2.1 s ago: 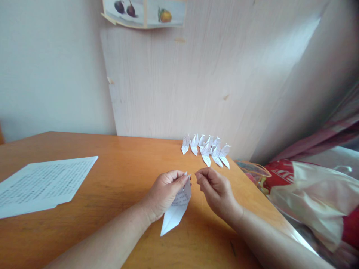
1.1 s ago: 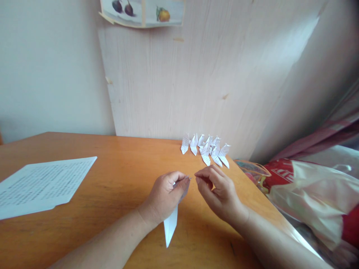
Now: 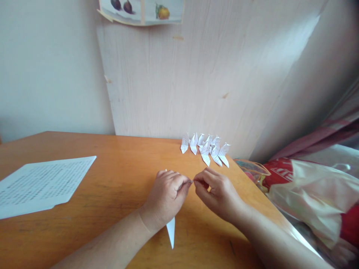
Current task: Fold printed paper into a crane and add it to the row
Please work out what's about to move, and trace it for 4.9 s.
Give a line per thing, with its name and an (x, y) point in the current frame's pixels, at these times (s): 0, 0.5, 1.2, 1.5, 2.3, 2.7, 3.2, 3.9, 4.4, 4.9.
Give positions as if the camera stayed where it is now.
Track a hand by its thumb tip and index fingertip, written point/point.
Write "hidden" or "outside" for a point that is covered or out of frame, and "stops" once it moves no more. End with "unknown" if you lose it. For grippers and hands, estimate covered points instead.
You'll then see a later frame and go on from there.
printed paper crane: (171, 226) (172, 220) (176, 215) (177, 205) (179, 198) (179, 196) (184, 190) (182, 194) (183, 193) (185, 196)
left hand: (191, 183)/(189, 189) (190, 181)/(190, 186) (190, 181)/(190, 186) (187, 175)/(187, 181) (179, 182)/(182, 174) (177, 177)/(178, 170) (184, 185)/(181, 178) (184, 183)/(185, 182) (181, 170)/(182, 166) (182, 168)/(183, 167)
right hand: (199, 184)/(196, 187) (195, 181)/(194, 187) (194, 180)/(193, 187) (196, 177)/(192, 179) (192, 192)/(183, 188) (193, 197)/(188, 195) (194, 193)/(197, 189) (189, 188)/(190, 185) (192, 185)/(193, 188) (188, 180)/(191, 180)

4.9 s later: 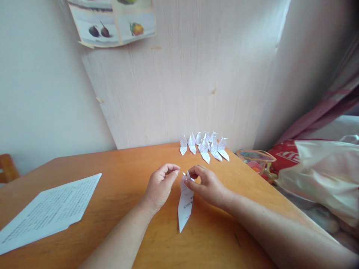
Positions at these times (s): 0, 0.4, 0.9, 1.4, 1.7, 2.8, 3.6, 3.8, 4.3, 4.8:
left hand: (179, 171)/(180, 170) (180, 175)/(182, 175) (180, 176)/(181, 179) (181, 174)/(181, 180) (178, 174)/(180, 176) (181, 178)/(181, 180) (181, 176)/(182, 179) (180, 177)/(181, 177) (179, 178)/(182, 177) (180, 179)/(181, 180)
right hand: (187, 181)/(190, 180) (185, 183)/(189, 185) (185, 183)/(188, 186) stops

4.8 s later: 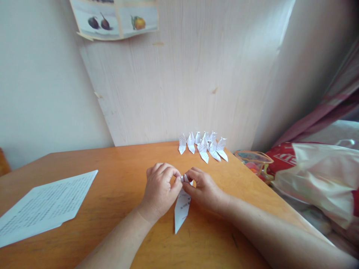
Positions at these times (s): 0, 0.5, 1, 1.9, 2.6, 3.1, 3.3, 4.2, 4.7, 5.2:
right hand: (185, 184)/(188, 187) (185, 183)/(189, 187) (185, 183)/(190, 186) (185, 183)/(190, 189) (185, 183)/(191, 188) (186, 183)/(191, 189) (186, 184)/(190, 188) (189, 182)/(187, 183) (189, 182)/(187, 182) (191, 180)/(184, 176)

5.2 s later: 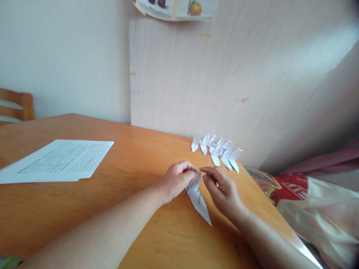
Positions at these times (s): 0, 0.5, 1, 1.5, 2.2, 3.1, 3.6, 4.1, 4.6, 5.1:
left hand: (196, 173)/(197, 175) (199, 175)/(199, 176) (197, 174)/(199, 177) (199, 174)/(198, 176) (199, 175)/(199, 175) (201, 178)/(200, 177) (199, 175)/(198, 179) (198, 175)/(198, 178) stops
right hand: (206, 178)/(201, 172) (200, 175)/(200, 173) (203, 176)/(201, 175) (205, 179)/(199, 175) (206, 178)/(200, 173) (203, 176)/(202, 180) (199, 181)/(201, 183) (202, 181)/(202, 184) (203, 179)/(202, 181) (204, 180)/(204, 185)

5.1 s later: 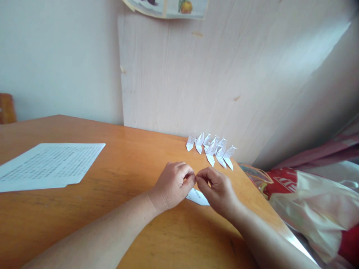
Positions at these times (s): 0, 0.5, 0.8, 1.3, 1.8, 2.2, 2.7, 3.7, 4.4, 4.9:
printed paper crane: (195, 195) (194, 194) (195, 195) (196, 198) (193, 197) (191, 198) stops
right hand: (199, 180)/(198, 184) (199, 178)/(197, 181) (199, 177)/(196, 179) (199, 176)/(197, 181) (197, 178)/(195, 175) (196, 179)/(196, 180) (195, 180)/(198, 181) (194, 178)/(195, 181) stops

